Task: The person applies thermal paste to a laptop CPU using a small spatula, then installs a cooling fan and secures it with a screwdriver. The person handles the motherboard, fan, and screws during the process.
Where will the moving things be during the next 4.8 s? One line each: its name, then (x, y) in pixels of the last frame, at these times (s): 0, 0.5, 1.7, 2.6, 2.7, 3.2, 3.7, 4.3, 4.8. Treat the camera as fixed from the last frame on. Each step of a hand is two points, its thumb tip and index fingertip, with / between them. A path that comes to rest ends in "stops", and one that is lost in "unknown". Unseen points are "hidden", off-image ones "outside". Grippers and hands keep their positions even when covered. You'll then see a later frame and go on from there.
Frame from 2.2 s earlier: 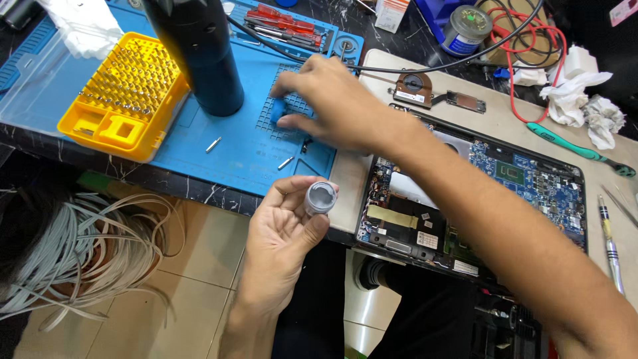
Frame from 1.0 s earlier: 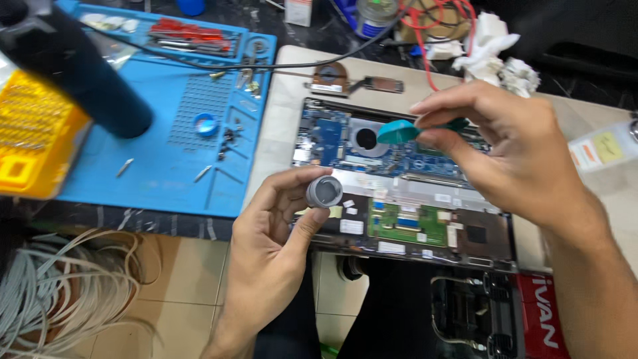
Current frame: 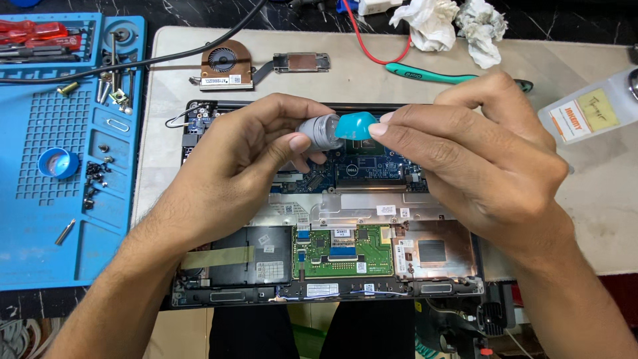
small grey thermal paste jar: (320, 133) (316, 135) (316, 140) (316, 130) (316, 127) (307, 115) (309, 116) (311, 121) (311, 122)
teal plastic measuring spoon: (365, 126) (352, 132) (367, 136) (386, 106) (391, 101) (418, 126) (392, 136) (388, 139) (388, 143)
left hand: (308, 135)/(334, 118) (302, 135)/(329, 120) (305, 137)/(330, 123) (305, 130)/(322, 117) (303, 131)/(323, 113) (296, 131)/(315, 98) (299, 133)/(321, 102) (301, 135)/(321, 105) (303, 136)/(323, 110)
right hand: (412, 129)/(380, 123) (386, 128)/(364, 131) (373, 132)/(363, 128) (398, 115)/(388, 95) (404, 110)/(395, 88) (425, 129)/(426, 120) (425, 125)/(407, 137) (444, 135)/(405, 144) (441, 139)/(404, 149)

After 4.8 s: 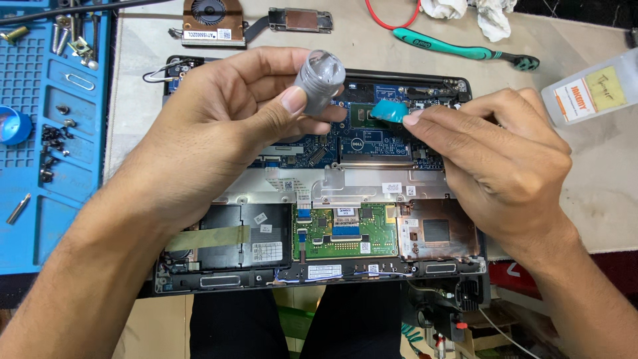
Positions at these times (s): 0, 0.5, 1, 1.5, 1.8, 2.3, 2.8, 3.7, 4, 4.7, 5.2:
teal plastic measuring spoon: (396, 113) (399, 109) (400, 109) (403, 108) (407, 103) (397, 106) (384, 112) (383, 112) (386, 108) stops
right hand: (453, 110)/(413, 120) (460, 114)/(418, 118) (462, 115)/(419, 119) (467, 111)/(421, 116) (471, 107)/(426, 115) (458, 110)/(417, 113) (432, 113)/(398, 115) (437, 116)/(397, 118) (437, 112)/(399, 115) (453, 117)/(411, 116) (444, 117)/(406, 116)

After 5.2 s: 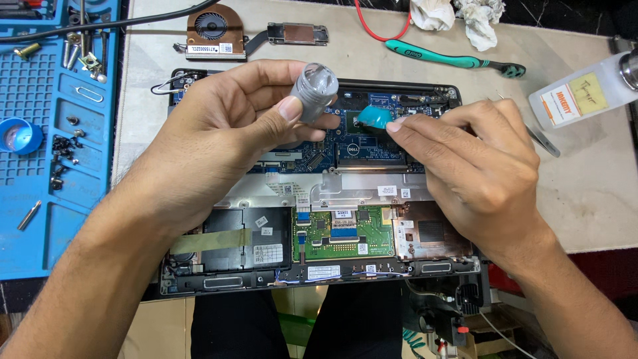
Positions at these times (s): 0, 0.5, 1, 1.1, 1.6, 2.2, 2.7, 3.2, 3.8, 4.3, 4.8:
teal plastic measuring spoon: (380, 118) (378, 115) (380, 113) (383, 109) (396, 121) (374, 127) (372, 129) (382, 110) (382, 124) (388, 127) (388, 109)
right hand: (432, 123)/(396, 123) (433, 118)/(395, 121) (430, 115)/(398, 119) (433, 112)/(399, 115) (413, 128)/(409, 120) (417, 128)/(389, 130) (406, 141)/(384, 128) (408, 113)/(394, 108) (403, 126)/(392, 119) (398, 121)/(385, 113) (423, 117)/(408, 116)

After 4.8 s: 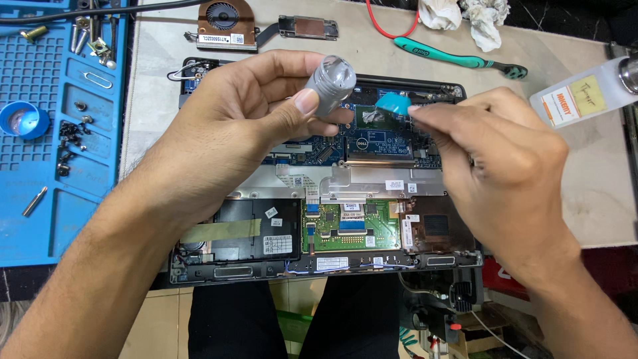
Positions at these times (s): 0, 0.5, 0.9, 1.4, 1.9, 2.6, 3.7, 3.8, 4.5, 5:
small grey thermal paste jar: (330, 84) (331, 84) (331, 84) (332, 83) (330, 84) (334, 84) (333, 87) (333, 88) (342, 100) (345, 104)
teal plastic measuring spoon: (399, 104) (395, 113) (393, 117) (387, 112) (388, 119) (402, 114) (412, 110) (420, 116) (444, 97) (385, 96)
left hand: (320, 98)/(340, 69) (320, 98)/(338, 68) (321, 98)/(341, 69) (322, 97)/(341, 70) (319, 97)/(339, 69) (323, 97)/(342, 70) (323, 100)/(340, 71) (323, 102)/(341, 75) (335, 118)/(342, 85) (341, 117)/(349, 92)
right hand: (432, 113)/(418, 111) (447, 118)/(410, 119) (447, 126)/(409, 123) (438, 120)/(402, 118) (436, 126)/(402, 125) (454, 122)/(417, 120) (438, 111)/(431, 113) (428, 119)/(426, 109) (453, 98)/(454, 90) (441, 95)/(407, 111)

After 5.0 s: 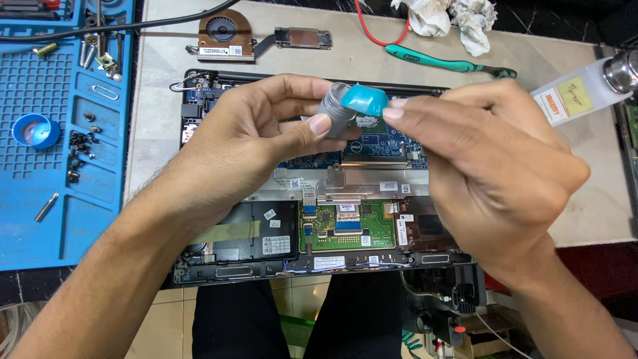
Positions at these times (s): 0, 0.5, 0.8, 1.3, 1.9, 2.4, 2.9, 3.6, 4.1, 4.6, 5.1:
small grey thermal paste jar: (337, 110) (337, 106) (339, 105) (337, 102) (337, 109) (305, 161) outside outside outside stops
blue jar lid: (36, 131) (36, 131) (36, 131) (36, 131) (36, 131) (36, 131) (36, 131) (44, 122) (49, 116) outside outside
teal plastic measuring spoon: (373, 102) (389, 98) (393, 92) (390, 92) (429, 95) (401, 132) outside outside outside stops
left hand: (333, 122)/(341, 98) (329, 117)/(352, 101) (332, 115)/(353, 98) (331, 111)/(355, 96) (333, 128)/(343, 100) (310, 198)/(313, 138) outside (2, 233)/outside (7, 228)/outside (11, 229)/outside (9, 225)/outside
right hand: (426, 99)/(394, 115) (446, 95)/(419, 108) (444, 95)/(423, 107) (422, 97)/(421, 100) (436, 104)/(449, 82) (412, 147)/(416, 138) (102, 180)/(105, 168) (1, 187)/(13, 176) (58, 128)/(43, 106) outside outside

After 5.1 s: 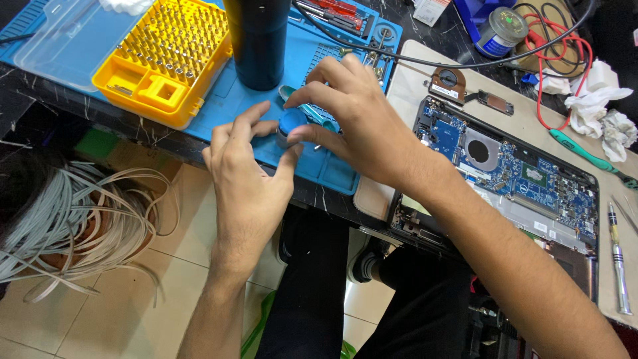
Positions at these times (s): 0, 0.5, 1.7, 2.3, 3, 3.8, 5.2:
left hand: (298, 148)/(270, 106) (299, 148)/(270, 106) (286, 150)/(270, 108) (296, 151)/(276, 105) (284, 153)/(270, 107) (287, 150)/(270, 107) (266, 160)/(267, 108)
right hand: (288, 141)/(288, 105) (296, 126)/(276, 112) (256, 133)/(287, 116) (301, 131)/(273, 125) (291, 133)/(287, 134) (260, 129)/(295, 118) (258, 163)/(301, 104)

